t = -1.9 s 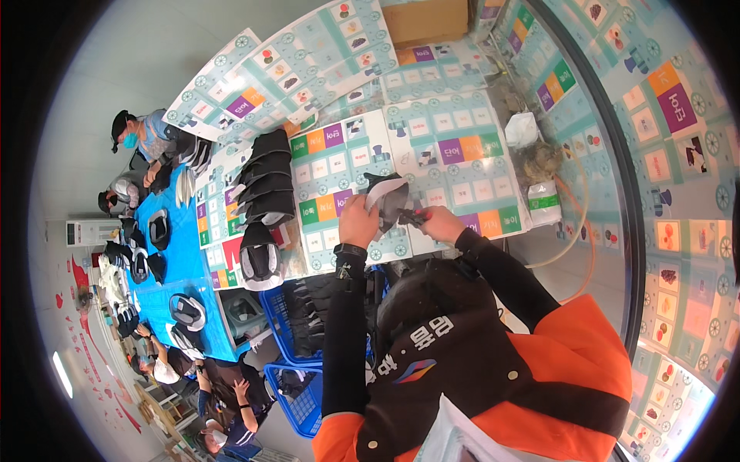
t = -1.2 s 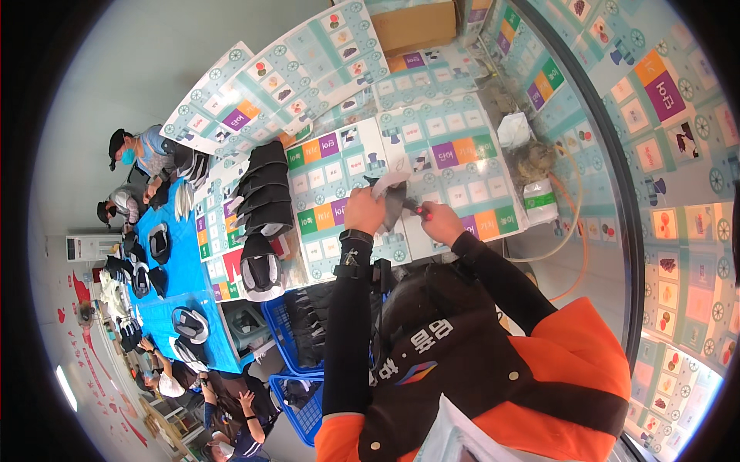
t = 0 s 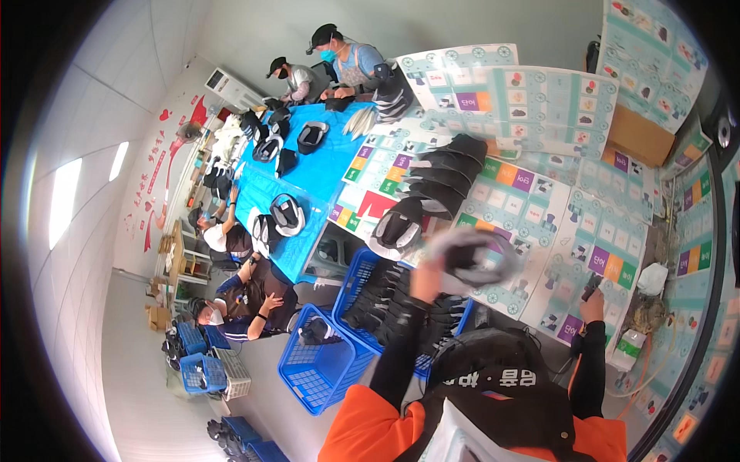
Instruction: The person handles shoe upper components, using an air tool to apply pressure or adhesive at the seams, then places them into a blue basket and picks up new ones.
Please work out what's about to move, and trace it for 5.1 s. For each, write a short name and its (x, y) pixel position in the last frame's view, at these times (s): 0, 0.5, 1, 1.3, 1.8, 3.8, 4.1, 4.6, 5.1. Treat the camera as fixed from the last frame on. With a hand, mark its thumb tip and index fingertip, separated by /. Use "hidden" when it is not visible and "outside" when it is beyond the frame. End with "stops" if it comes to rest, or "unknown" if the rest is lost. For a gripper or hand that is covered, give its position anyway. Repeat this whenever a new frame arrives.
black and grey shoe upper: (472, 258) (311, 150) stops
black and grey shoe upper: (398, 226) (400, 222) (462, 262) (479, 275) (496, 276) (553, 264) stops
air spray gun with hose: (592, 286) (584, 283) (581, 285) (581, 285) (581, 285) (546, 287) (544, 284) (537, 284) (536, 291)
left hand: (439, 257)/(435, 265) (397, 229)/(383, 206) (436, 252)/(444, 230) (462, 266)/(467, 246) (468, 256)/(472, 255) (535, 250)/(522, 250) (530, 253)/(519, 251) (520, 254)/(510, 253) (518, 257)/(511, 251)
right hand: (580, 294)/(588, 286) (582, 293)/(584, 285) (490, 271)/(495, 246) (504, 264)/(505, 254) (519, 261)/(516, 261) (546, 299)/(544, 297) (546, 294)/(545, 290) (541, 294)/(537, 294) (537, 299)/(534, 306)

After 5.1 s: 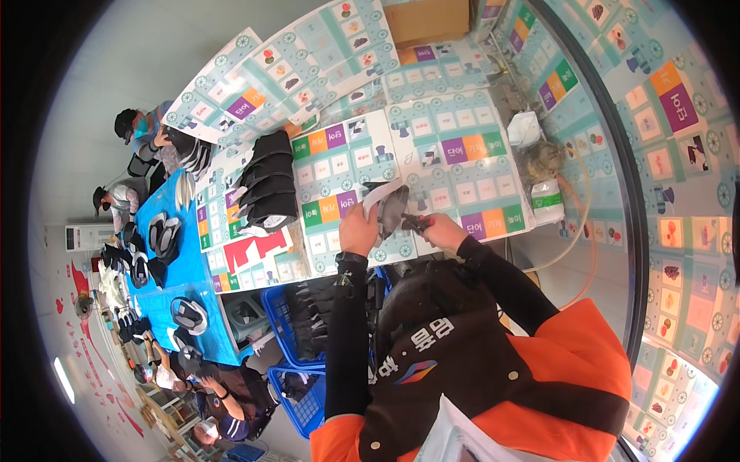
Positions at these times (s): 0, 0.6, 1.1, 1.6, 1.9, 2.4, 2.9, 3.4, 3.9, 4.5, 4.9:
black and grey shoe upper: (387, 206) (392, 199) (393, 199) (246, 253) (171, 281) stops
black and grey shoe upper: (268, 213) (268, 213) (268, 213) (268, 213) (268, 213) (272, 219) (336, 254) (357, 248) (360, 223) (376, 202) (385, 196)
air spray gun with hose: (416, 223) (420, 210) (423, 213) (472, 176) (459, 177) (452, 183) (456, 186) (456, 186) (456, 186) (459, 176) (463, 177)
left hand: (373, 207)/(365, 207) (381, 195)/(371, 200) (381, 192)/(371, 197) (235, 299)/(234, 301) (226, 275)/(215, 276) (267, 217)/(264, 211) (309, 263)/(301, 260) (313, 247)/(322, 245) (318, 237)/(306, 216) (365, 199)/(358, 198) (374, 193)/(368, 190)
right hand: (422, 229)/(425, 236) (429, 217)/(426, 215) (430, 220)/(428, 219) (475, 189)/(472, 171) (470, 188)/(465, 175) (450, 214)/(446, 207) (336, 237)/(333, 228) (354, 215)/(356, 220) (371, 190)/(353, 178) (460, 196)/(465, 184) (466, 197)/(472, 175)

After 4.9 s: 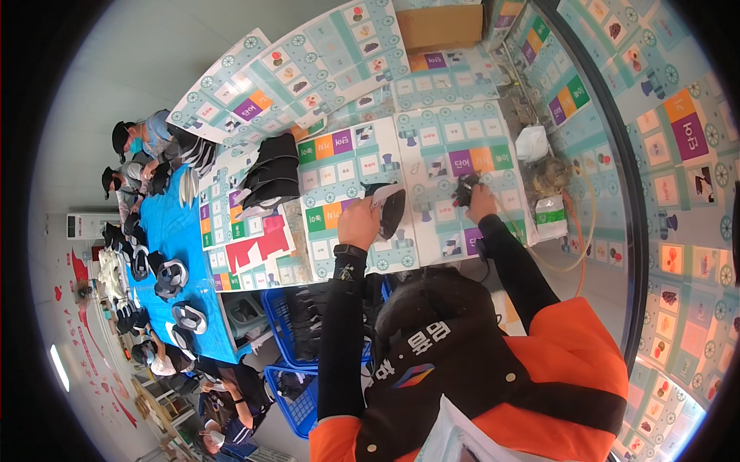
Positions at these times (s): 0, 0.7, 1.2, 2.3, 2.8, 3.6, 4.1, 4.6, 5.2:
black and grey shoe upper: (387, 209) (388, 206) (386, 209) (386, 211) (387, 209) (248, 265) (147, 272) hidden hidden
black and grey shoe upper: (269, 194) (269, 194) (269, 194) (269, 194) (269, 194) (269, 194) (269, 194) (271, 195) (272, 269)
air spray gun with hose: (466, 189) (418, 217) (412, 214) (415, 220) (420, 209) (463, 193) (456, 200) (444, 212) hidden
left hand: (377, 206)/(371, 203) (381, 202)/(374, 201) (375, 209)/(368, 207) (373, 216)/(366, 210) (377, 209)/(371, 205) (244, 296)/(249, 294) (298, 253)/(276, 245) (273, 194)/(272, 190) (256, 291)/(253, 290)
right hand: (468, 210)/(475, 187) (427, 222)/(424, 221) (422, 219)/(419, 217) (423, 227)/(422, 225) (430, 217)/(426, 213) (469, 192)/(466, 179) (420, 206)/(412, 198) (457, 234)/(455, 219) (307, 238)/(275, 220)

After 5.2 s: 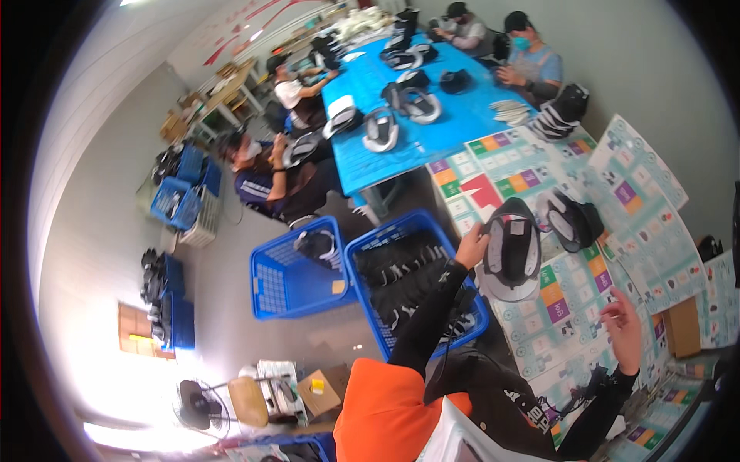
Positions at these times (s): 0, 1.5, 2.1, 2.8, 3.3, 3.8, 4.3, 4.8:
black and grey shoe upper: (511, 248) (483, 301) (525, 332) (530, 331) (532, 331) (536, 318) (549, 325) (553, 324)
left hand: (488, 235)/(485, 229) (477, 291)/(474, 281) (518, 310)/(515, 295) (525, 312)/(530, 303) (526, 298)/(533, 303) (536, 298)/(529, 305) (550, 320)/(546, 288) (537, 316)/(536, 301)
right hand: (608, 324)/(617, 291) (524, 445)/(500, 402) (565, 310)/(565, 300) (569, 323)/(572, 320) (637, 316)/(637, 311) (643, 325)/(636, 337) (586, 324)/(591, 305) (576, 343)/(605, 315)

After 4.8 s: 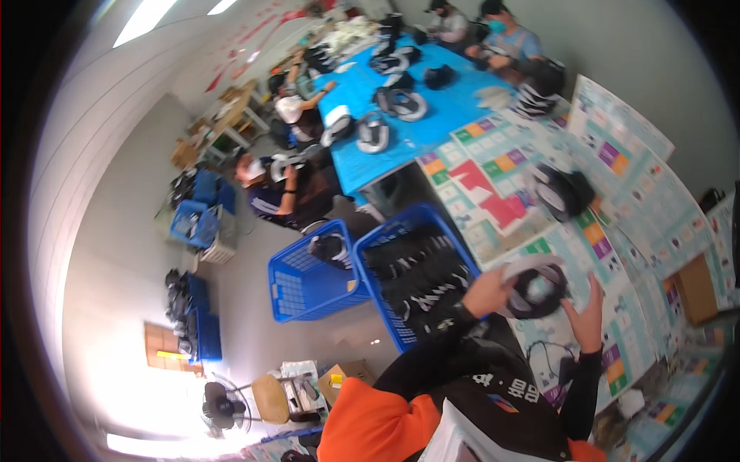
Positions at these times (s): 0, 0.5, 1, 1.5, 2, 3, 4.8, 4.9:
black and grey shoe upper: (534, 288) (500, 292) (495, 308) (481, 306) (485, 265) (508, 301) (568, 289) (566, 287)
left hand: (512, 280)/(510, 266) (478, 285)/(478, 273) (480, 297)/(479, 284) (469, 297)/(468, 286) (468, 265)/(467, 251) (505, 288)/(496, 280) (562, 280)/(561, 270) (560, 275)/(558, 263)
right hand: (561, 305)/(588, 271) (582, 255)/(600, 217) (536, 241)/(532, 223) (540, 301)/(510, 227) (552, 222)/(571, 183) (581, 350)/(593, 350) (510, 362)/(509, 354) (519, 368)/(519, 359)

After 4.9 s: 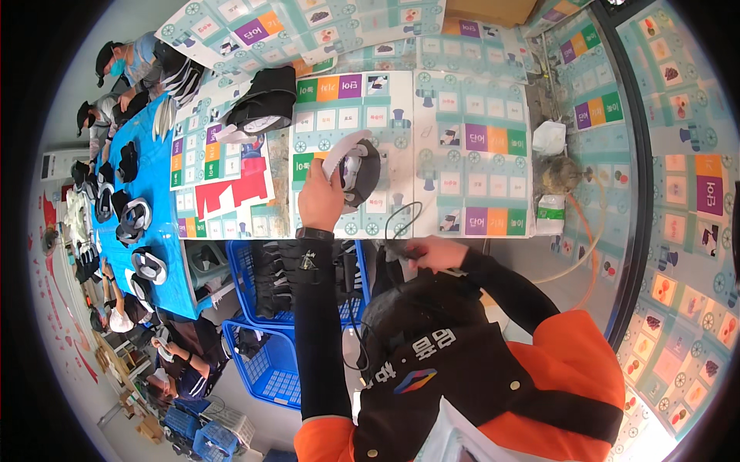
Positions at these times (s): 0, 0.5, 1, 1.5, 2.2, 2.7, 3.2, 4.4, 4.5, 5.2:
black and grey shoe upper: (355, 169) (352, 173) (363, 174) (364, 174) (363, 177) (361, 179) (368, 169) (235, 230) (131, 233) hidden
air spray gun with hose: (402, 248) (412, 223) (405, 186) (396, 184) (388, 189) (392, 191) (393, 187) (469, 156) (477, 160) (460, 156)
left hand: (335, 171)/(321, 165) (333, 172)/(321, 170) (347, 181)/(335, 171) (355, 185)/(342, 173) (352, 193)/(339, 176) (350, 197)/(337, 180) (359, 173)/(347, 158) (228, 259)/(223, 258) (181, 252)/(176, 247) (262, 117)/(262, 111)
right hand: (417, 262)/(409, 254) (425, 231)/(420, 223) (414, 199)/(409, 191) (402, 193)/(402, 190) (396, 193)/(395, 189) (398, 203)/(399, 205) (403, 189)/(402, 187) (479, 163)/(482, 143) (483, 163)/(483, 147) (487, 221)/(487, 211)

